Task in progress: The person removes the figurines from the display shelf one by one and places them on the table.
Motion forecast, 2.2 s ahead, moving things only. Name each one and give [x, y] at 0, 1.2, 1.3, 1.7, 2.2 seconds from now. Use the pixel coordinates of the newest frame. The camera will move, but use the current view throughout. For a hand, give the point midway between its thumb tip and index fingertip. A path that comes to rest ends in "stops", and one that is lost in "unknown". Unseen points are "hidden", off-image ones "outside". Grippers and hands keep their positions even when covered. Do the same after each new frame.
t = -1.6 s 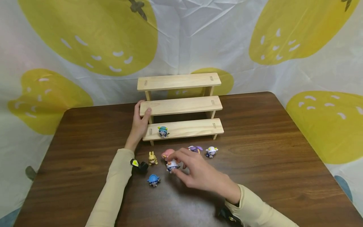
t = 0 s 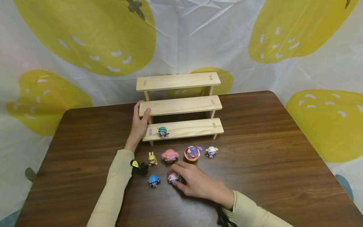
right hand: [173, 176] [168, 157] [167, 153] [167, 142] [162, 133]

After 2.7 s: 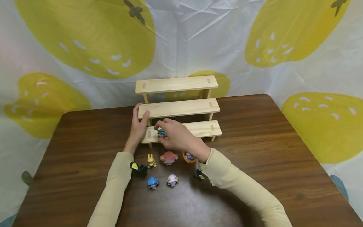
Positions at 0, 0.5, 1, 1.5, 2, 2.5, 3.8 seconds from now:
teal striped figurine: hidden [161, 135] [160, 134] [161, 133] [161, 135] [164, 139] [182, 159]

